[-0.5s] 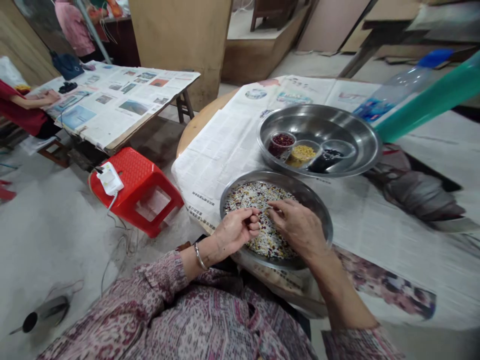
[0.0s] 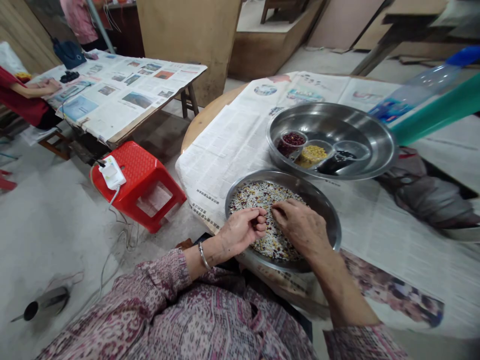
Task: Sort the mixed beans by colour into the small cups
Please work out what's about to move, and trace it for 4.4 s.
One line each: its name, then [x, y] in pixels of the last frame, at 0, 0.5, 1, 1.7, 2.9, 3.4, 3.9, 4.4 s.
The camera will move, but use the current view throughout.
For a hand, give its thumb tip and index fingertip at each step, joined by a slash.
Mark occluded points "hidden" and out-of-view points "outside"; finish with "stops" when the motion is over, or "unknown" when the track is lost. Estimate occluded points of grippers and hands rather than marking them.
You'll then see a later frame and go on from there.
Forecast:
right hand: [274, 209]/[271, 211] [279, 212]/[277, 212] [277, 211]/[272, 211] [272, 206]/[268, 204] [272, 202]/[269, 202] [256, 194]/[248, 193] [273, 199]/[268, 197] [276, 212]/[275, 208]

